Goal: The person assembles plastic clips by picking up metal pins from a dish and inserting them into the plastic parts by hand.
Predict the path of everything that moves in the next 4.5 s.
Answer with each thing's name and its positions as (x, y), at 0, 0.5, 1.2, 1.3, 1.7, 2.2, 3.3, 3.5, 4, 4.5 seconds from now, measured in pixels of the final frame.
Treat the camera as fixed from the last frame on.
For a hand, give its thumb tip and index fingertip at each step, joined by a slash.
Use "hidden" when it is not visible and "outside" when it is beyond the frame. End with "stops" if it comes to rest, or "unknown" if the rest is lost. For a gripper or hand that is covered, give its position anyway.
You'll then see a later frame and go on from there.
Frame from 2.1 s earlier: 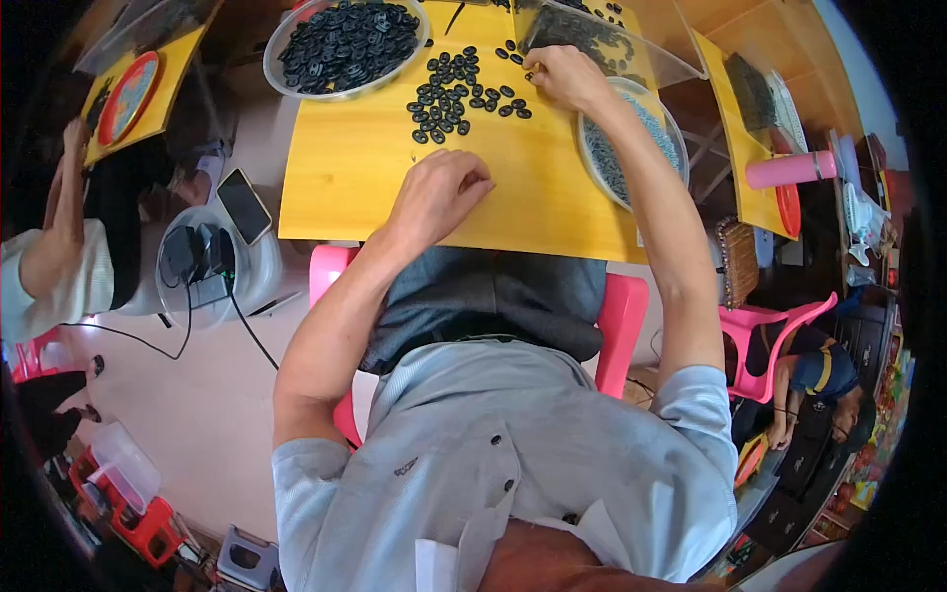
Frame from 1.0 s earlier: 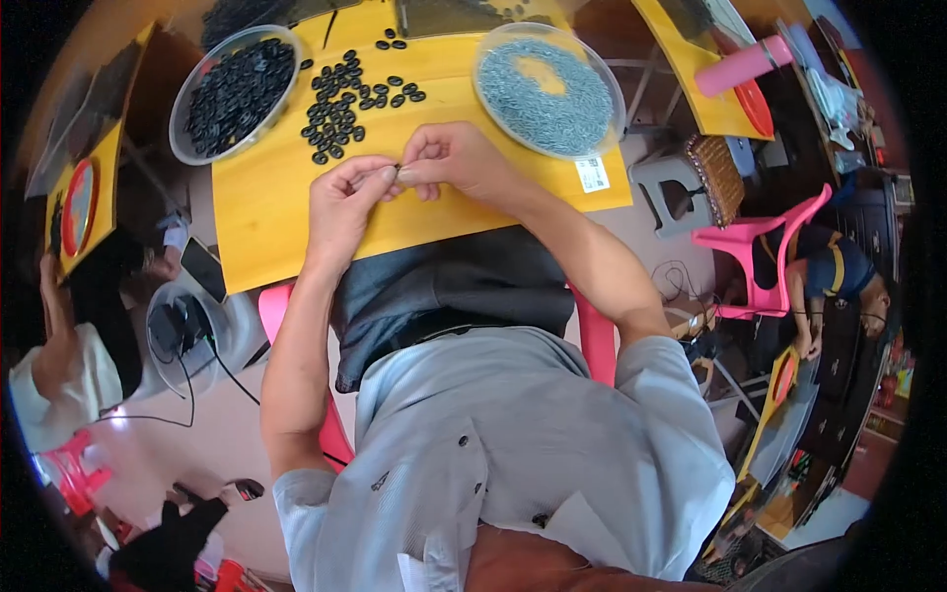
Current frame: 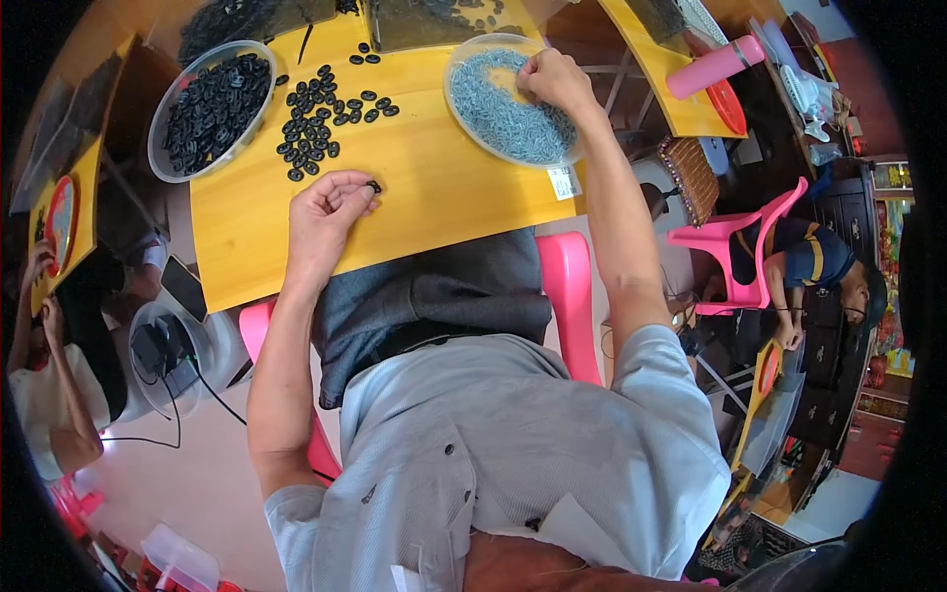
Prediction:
small black plastic clip insert: (374, 186) (371, 181) (366, 174) (368, 175) (376, 179) (375, 178) (374, 177) (363, 170) stops
black oval plastic clip shell: (391, 111) (391, 111) (391, 111) (391, 111) (391, 111) (391, 111) (391, 111) (391, 111) (396, 126) (395, 139)
small metal pin: hidden hidden hidden (406, 160) (383, 177) (379, 177) (378, 177) hidden hidden hidden
right hand: (526, 77)/(532, 79) (526, 82)/(526, 80) (439, 131)/(437, 122) (415, 154)/(413, 146) (392, 177)/(391, 168) (387, 173)/(384, 166) (388, 172)/(389, 175) (405, 107)/(403, 103) (408, 121)/(402, 114) (402, 134)/(401, 126)

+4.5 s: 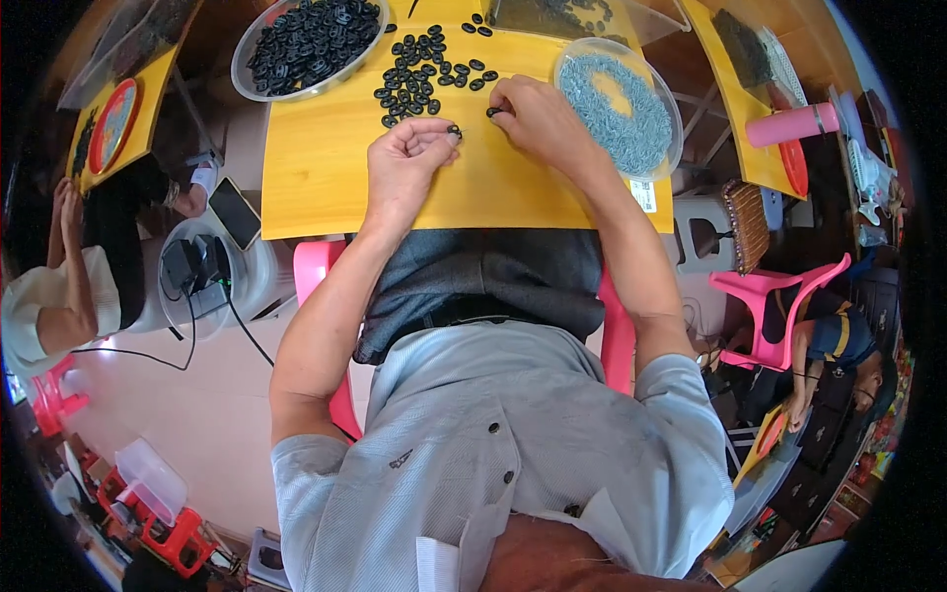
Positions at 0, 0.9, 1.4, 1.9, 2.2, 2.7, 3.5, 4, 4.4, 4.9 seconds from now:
small black plastic clip insert: (454, 132) (446, 123) (453, 130) (457, 130) (456, 127) (457, 126) (466, 141) (471, 151) (470, 161) (469, 160)
black oval plastic clip shell: (494, 112) (470, 125) (473, 129) (465, 130) (463, 124) (462, 123) (467, 140) (473, 150) (472, 160) (471, 160)
left hand: (454, 137)/(451, 127) (443, 128)/(443, 117) (452, 135)/(451, 124) (453, 136)/(453, 127) (450, 132)/(452, 125) (451, 133)/(451, 125) (467, 150)/(462, 132) (479, 168)/(472, 136) (480, 172)/(473, 146) (476, 169)/(467, 155)
right hand: (502, 110)/(501, 102) (476, 129)/(471, 112) (479, 134)/(470, 121) (474, 134)/(464, 116) (475, 131)/(467, 116) (474, 128)/(468, 118) (478, 134)/(475, 120) (483, 144)/(479, 130) (481, 155)/(482, 143) (480, 154)/(485, 147)

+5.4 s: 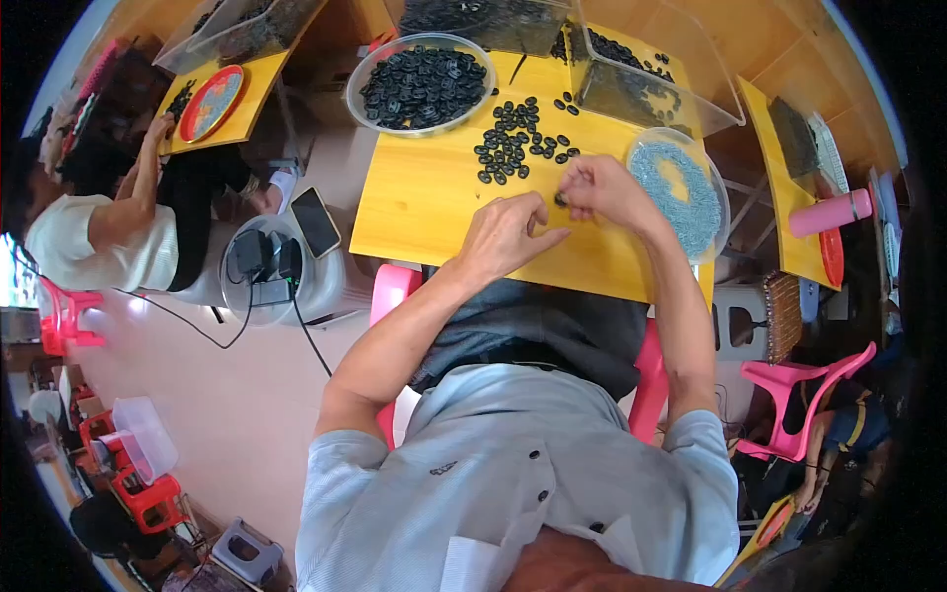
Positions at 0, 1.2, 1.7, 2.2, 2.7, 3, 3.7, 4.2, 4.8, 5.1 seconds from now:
handful of black plastic parts: hidden hidden (603, 64) (603, 64) (603, 64) (603, 64) (603, 64) (601, 71) (646, 18) (601, 49)
left hand: (559, 232)/(537, 220) (551, 253)/(541, 246) (567, 165)/(577, 135) (589, 113)/(605, 83) (597, 103)/(610, 80) (596, 100)/(614, 81) (595, 100)/(612, 82) (601, 92)/(615, 74) outside (576, 1)/outside
right hand: (563, 194)/(565, 188) (607, 139)/(606, 113) (691, 95)/(684, 88) (679, 106)/(666, 96) (686, 88)/(675, 77) (692, 48)/(678, 31) (607, 93)/(587, 64) (602, 94)/(592, 92) outside/(627, 0) (575, 16)/(577, 15)

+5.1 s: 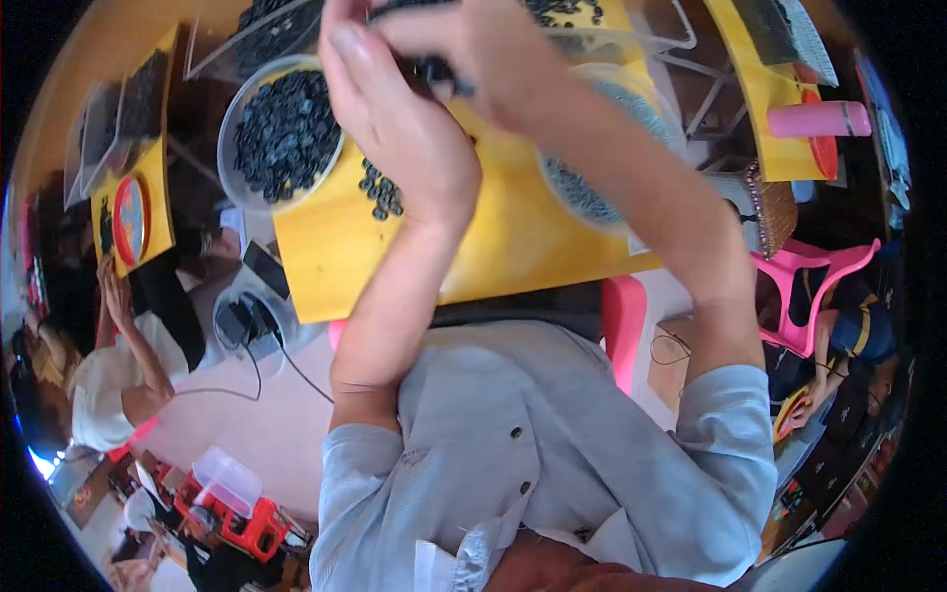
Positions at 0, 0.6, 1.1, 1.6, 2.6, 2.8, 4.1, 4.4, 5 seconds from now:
handful of black plastic parts: (429, 62) (430, 190) (444, 191) stops
left hand: (343, 38)/outside (390, 178)/(408, 134) (359, 196)/(387, 127) (432, 242)/(423, 209) (458, 259)/(456, 243) (461, 254)/(460, 238) (441, 242)/(443, 225) stops
right hand: (372, 34)/(380, 20) (424, 162)/(414, 161) (464, 132)/(432, 138) (476, 194)/(462, 177) (489, 215)/(493, 205) (493, 223)/(491, 218) (503, 226)/(503, 217) (516, 220)/(515, 210) (622, 118)/(624, 110)

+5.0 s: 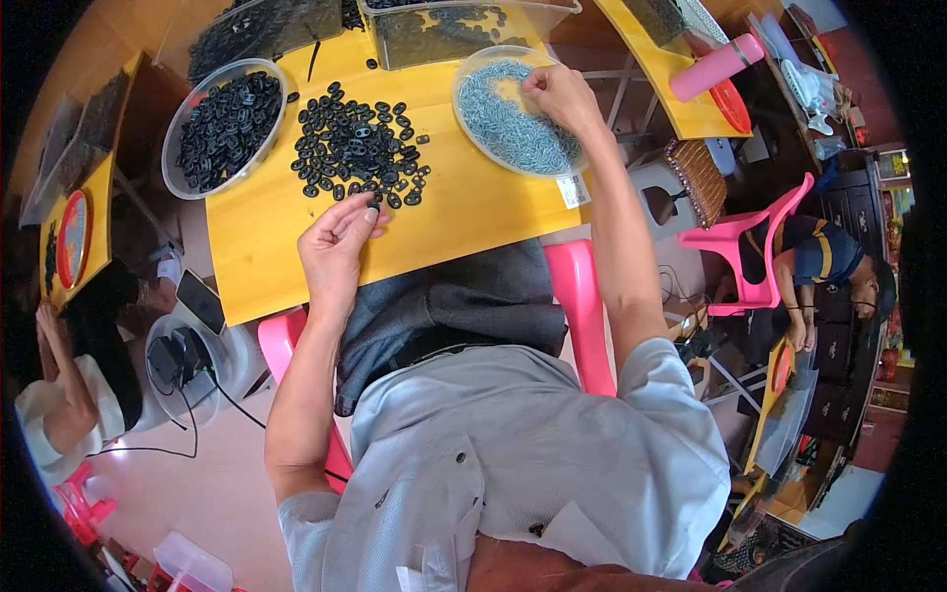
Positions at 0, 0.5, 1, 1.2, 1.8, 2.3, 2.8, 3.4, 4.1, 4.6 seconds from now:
small black plastic clip insert: (373, 204) (370, 207) (374, 199) (373, 201) (383, 203) (382, 203) (380, 205) (352, 193) (361, 195) (359, 195)
small metal pin: hidden hidden (443, 112) (456, 106) (389, 198) (389, 200) (383, 203) hidden hidden hidden
left hand: (369, 210)/(370, 199) (370, 212)/(371, 200) (372, 207)/(372, 197) (372, 209)/(373, 197) (381, 211)/(380, 197) (381, 213)/(380, 199) (379, 212)/(376, 199) (354, 201)/(351, 189) stops
right hand: (532, 90)/(533, 85) (523, 89)/(525, 88) (454, 114)/(451, 107) (471, 111)/(464, 99) (401, 197)/(393, 187) (400, 200)/(393, 190) (394, 200)/(394, 199) (427, 165)/(425, 157) (421, 194)/(417, 183) (402, 198)/(398, 193)

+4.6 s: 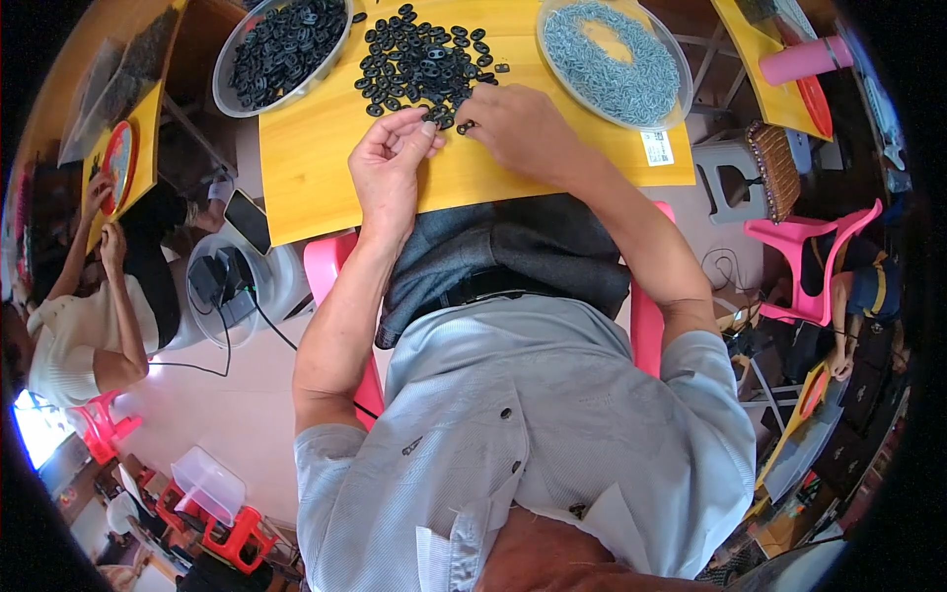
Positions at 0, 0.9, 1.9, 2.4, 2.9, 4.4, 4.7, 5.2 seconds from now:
small black plastic clip insert: (429, 117) (441, 121) (445, 122) (445, 122) (443, 120) (464, 149) (465, 154) (459, 144)
black oval plastic clip shell: (465, 127) (460, 110) (452, 118) (451, 117) (447, 116) (464, 149) (463, 154) (458, 145)
left hand: (430, 126)/(426, 112) (439, 129)/(435, 115) (443, 130)/(439, 117) (442, 129)/(439, 119) (439, 129)/(437, 118) (469, 160)/(461, 139) (468, 163)/(461, 146) (465, 156)/(455, 142)
right hand: (475, 126)/(472, 121) (472, 112)/(463, 99) (464, 115)/(457, 110) (464, 113)/(459, 111) (459, 115)/(456, 112) (470, 138)/(475, 130) (472, 147)/(477, 139) (471, 136)/(471, 129)

